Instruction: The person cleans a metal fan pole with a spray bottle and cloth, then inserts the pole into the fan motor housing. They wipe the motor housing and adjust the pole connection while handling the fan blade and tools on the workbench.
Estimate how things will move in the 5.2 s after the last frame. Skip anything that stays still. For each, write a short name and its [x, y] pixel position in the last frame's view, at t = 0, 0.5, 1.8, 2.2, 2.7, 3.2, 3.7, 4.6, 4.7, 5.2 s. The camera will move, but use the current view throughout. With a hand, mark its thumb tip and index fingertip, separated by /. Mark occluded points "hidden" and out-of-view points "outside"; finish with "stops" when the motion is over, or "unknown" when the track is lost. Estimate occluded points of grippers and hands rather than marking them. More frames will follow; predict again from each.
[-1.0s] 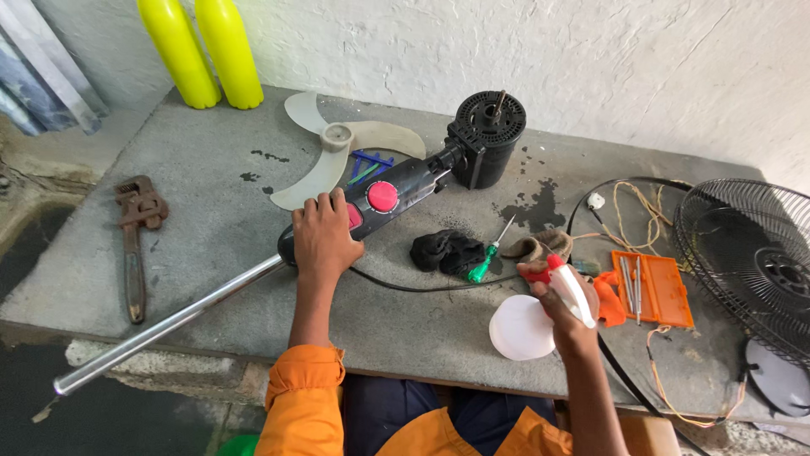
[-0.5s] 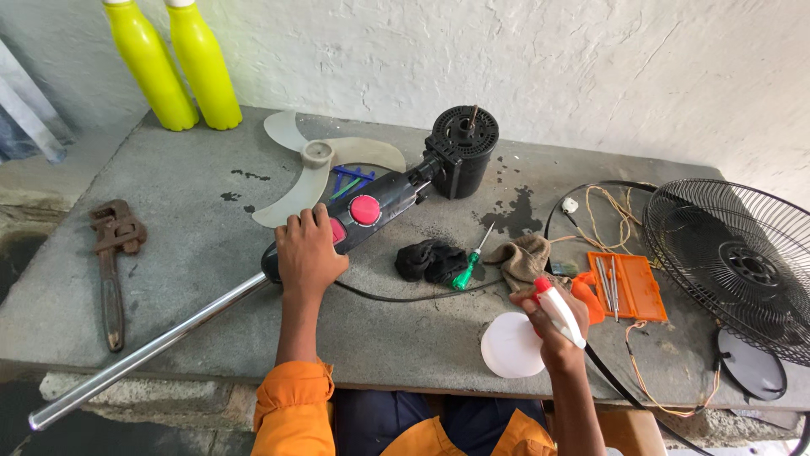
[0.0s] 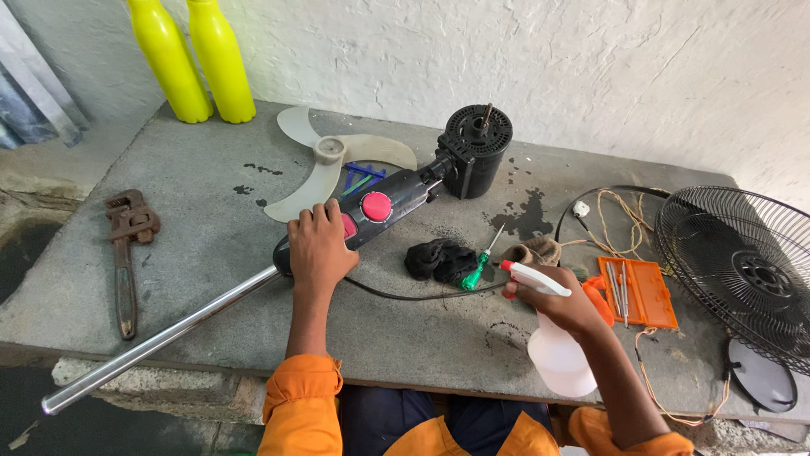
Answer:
white spray bottle with red nozzle: [556, 337] [558, 338] [552, 340] [548, 339] [542, 340] [544, 341] [534, 346] [554, 323] [554, 323] [536, 277]
right hand: [513, 288]/[510, 283] [514, 286]/[515, 290] [503, 283]/[510, 287] [494, 286]/[500, 274] [495, 281]/[503, 276] [504, 279]/[509, 276] [506, 279]/[506, 284] [492, 264]/[503, 256] [493, 266]/[505, 258] [516, 228]/[521, 215]

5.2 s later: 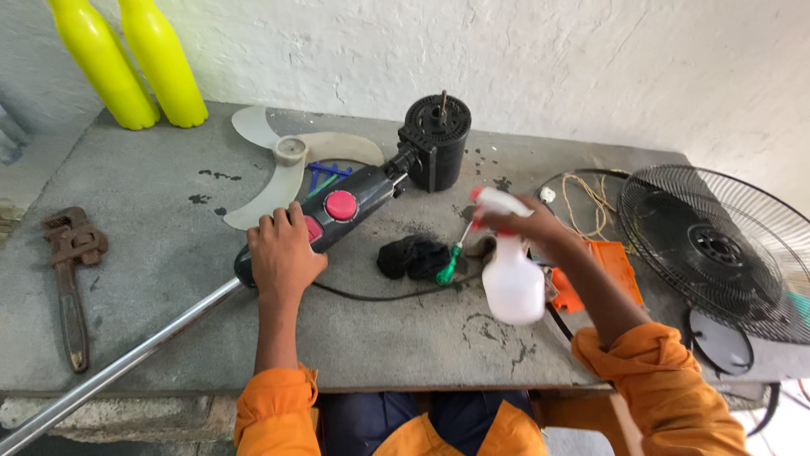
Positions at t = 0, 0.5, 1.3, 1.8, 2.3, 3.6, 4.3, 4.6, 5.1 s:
white spray bottle with red nozzle: [511, 267] [507, 186] [502, 182] stops
black cloth: [413, 258] [413, 258] [426, 182] [346, 172] [342, 179] [353, 173] [349, 172] [356, 174] [329, 180]
right hand: [488, 220]/[493, 206] [510, 149]/[517, 142] [445, 200]/[433, 176] [358, 211]/[350, 190] [367, 200]/[348, 170] [313, 201]/[333, 166] [344, 178]/[346, 165] [360, 189]/[355, 178] [338, 175]/[329, 165]

